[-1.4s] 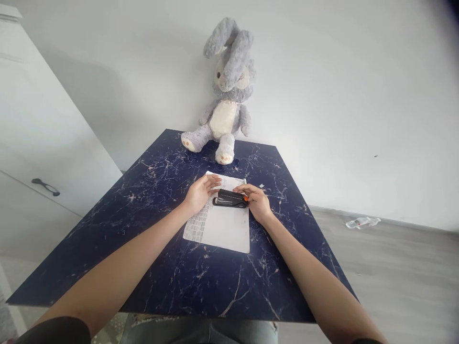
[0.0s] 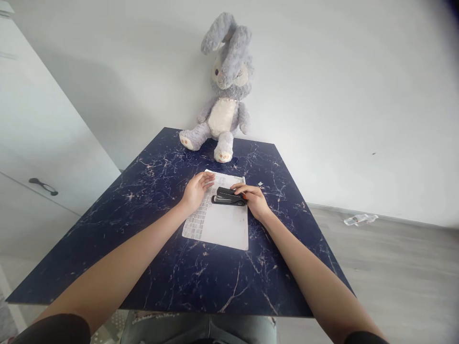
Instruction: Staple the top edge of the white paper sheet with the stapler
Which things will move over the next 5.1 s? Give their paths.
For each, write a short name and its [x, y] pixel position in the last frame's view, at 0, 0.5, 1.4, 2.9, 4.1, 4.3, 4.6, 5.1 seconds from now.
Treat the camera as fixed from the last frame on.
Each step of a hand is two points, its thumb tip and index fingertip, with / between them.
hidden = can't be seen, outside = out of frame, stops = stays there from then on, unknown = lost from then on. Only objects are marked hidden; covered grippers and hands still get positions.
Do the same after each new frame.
black stapler with orange button: [229, 197] [229, 196] [246, 217] stops
left hand: [204, 173]/[209, 175] [204, 172]/[209, 175] [204, 173]/[209, 175] [192, 175]/[196, 177] [227, 211]/[228, 198] [228, 211]/[228, 198] [230, 212]/[227, 194] [230, 211]/[230, 196]
right hand: [245, 199]/[236, 196] [231, 200]/[230, 190] [248, 189]/[240, 186] [247, 188]/[240, 183] [263, 197]/[258, 195] [262, 191]/[260, 187] [264, 189]/[257, 187] [265, 188]/[261, 181]

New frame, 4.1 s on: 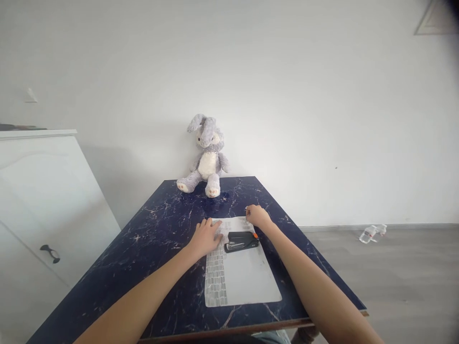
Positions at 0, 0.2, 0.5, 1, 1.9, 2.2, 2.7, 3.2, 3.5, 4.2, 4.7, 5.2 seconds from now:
left hand: [221, 234]/[221, 224] [222, 234]/[222, 224] [223, 234]/[221, 221] [223, 234]/[223, 223] [221, 229]/[221, 222] [218, 227]/[216, 219] [146, 200]/[144, 216] [120, 211]/[127, 224] [146, 203]/[144, 218] [184, 218]/[170, 221] [190, 220]/[176, 223] [188, 214]/[176, 221]
right hand: [251, 218]/[247, 218] [250, 213]/[247, 211] [252, 212]/[246, 212] [253, 211]/[248, 207] [235, 216]/[232, 211] [228, 220]/[227, 210] [202, 220]/[205, 209] [174, 221]/[173, 213] [176, 211]/[184, 217] [187, 210]/[199, 215] [185, 213]/[197, 219] [187, 213]/[197, 218]

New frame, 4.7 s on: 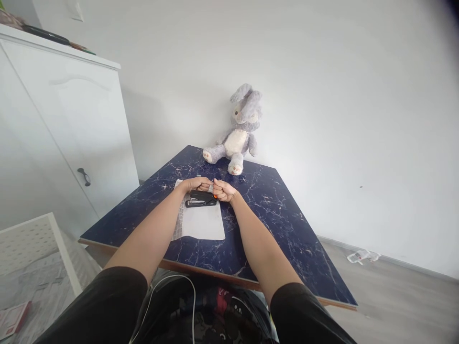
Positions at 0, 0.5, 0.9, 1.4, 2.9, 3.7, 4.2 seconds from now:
black stapler with orange button: [201, 199] [201, 199] [201, 199] [201, 198] [234, 204] [241, 199] [249, 193]
left hand: [215, 186]/[201, 184] [216, 179]/[202, 182] [217, 177]/[204, 182] [214, 174]/[202, 179] [228, 183]/[219, 190] [226, 201]/[226, 202] [225, 208]/[228, 199]
right hand: [211, 178]/[220, 187] [212, 179]/[220, 187] [213, 177]/[221, 186] [213, 200]/[209, 193] [241, 214]/[242, 208] [244, 205]/[244, 199] [254, 199]/[254, 193]

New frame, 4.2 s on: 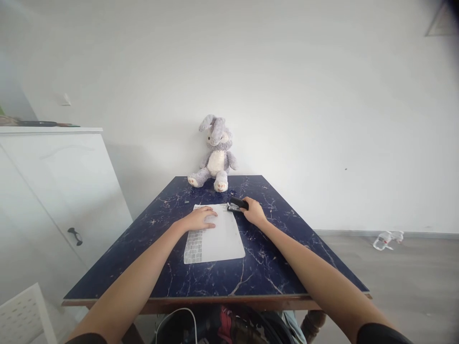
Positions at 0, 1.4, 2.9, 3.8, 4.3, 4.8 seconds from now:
black stapler with orange button: [237, 205] [225, 215] stops
right hand: [242, 210]/[241, 204] [235, 208]/[232, 212] [230, 214]/[229, 209] [237, 213]/[235, 212] stops

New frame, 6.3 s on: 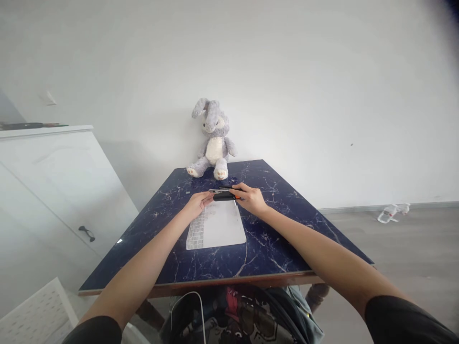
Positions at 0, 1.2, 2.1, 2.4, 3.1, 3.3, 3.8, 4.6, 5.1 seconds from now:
black stapler with orange button: [224, 194] [224, 197] [224, 194] [230, 189] [226, 205] stops
thin silver strip of staples: hidden hidden hidden hidden [209, 191] [214, 194] [223, 199] [227, 197] [227, 196]
left hand: [211, 191]/[212, 192] [211, 191]/[211, 192] [210, 192]/[209, 192] [206, 190]/[206, 189] [212, 190]/[212, 194] [216, 196]/[216, 197] [226, 203]/[224, 202] [221, 202]/[227, 198] [222, 206]/[230, 198]
right hand: [238, 196]/[229, 193] [232, 199]/[226, 201] [238, 193]/[230, 191] [239, 192]/[239, 188] [231, 209]/[235, 205] [229, 208]/[231, 202] [226, 208]/[225, 199] [231, 200]/[228, 197] [231, 198]/[228, 196]

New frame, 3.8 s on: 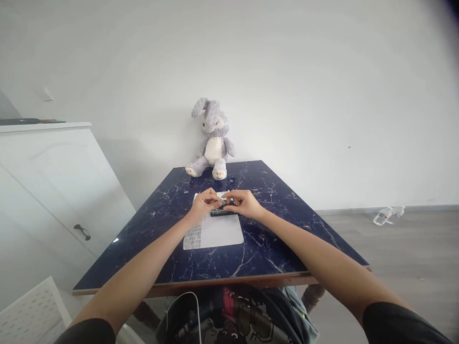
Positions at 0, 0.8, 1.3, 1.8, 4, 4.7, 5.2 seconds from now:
left hand: [224, 204]/[222, 202] [219, 202]/[226, 199] [220, 206]/[228, 199] [222, 208]/[230, 200] [157, 165]/[159, 172] [186, 197]/[188, 195] [189, 194]/[189, 195]
right hand: [224, 209]/[223, 199] [229, 200]/[226, 198] [230, 199]/[227, 197] [228, 199]/[228, 199] [255, 188]/[255, 189] [256, 191]/[256, 191] [256, 192]/[255, 191]

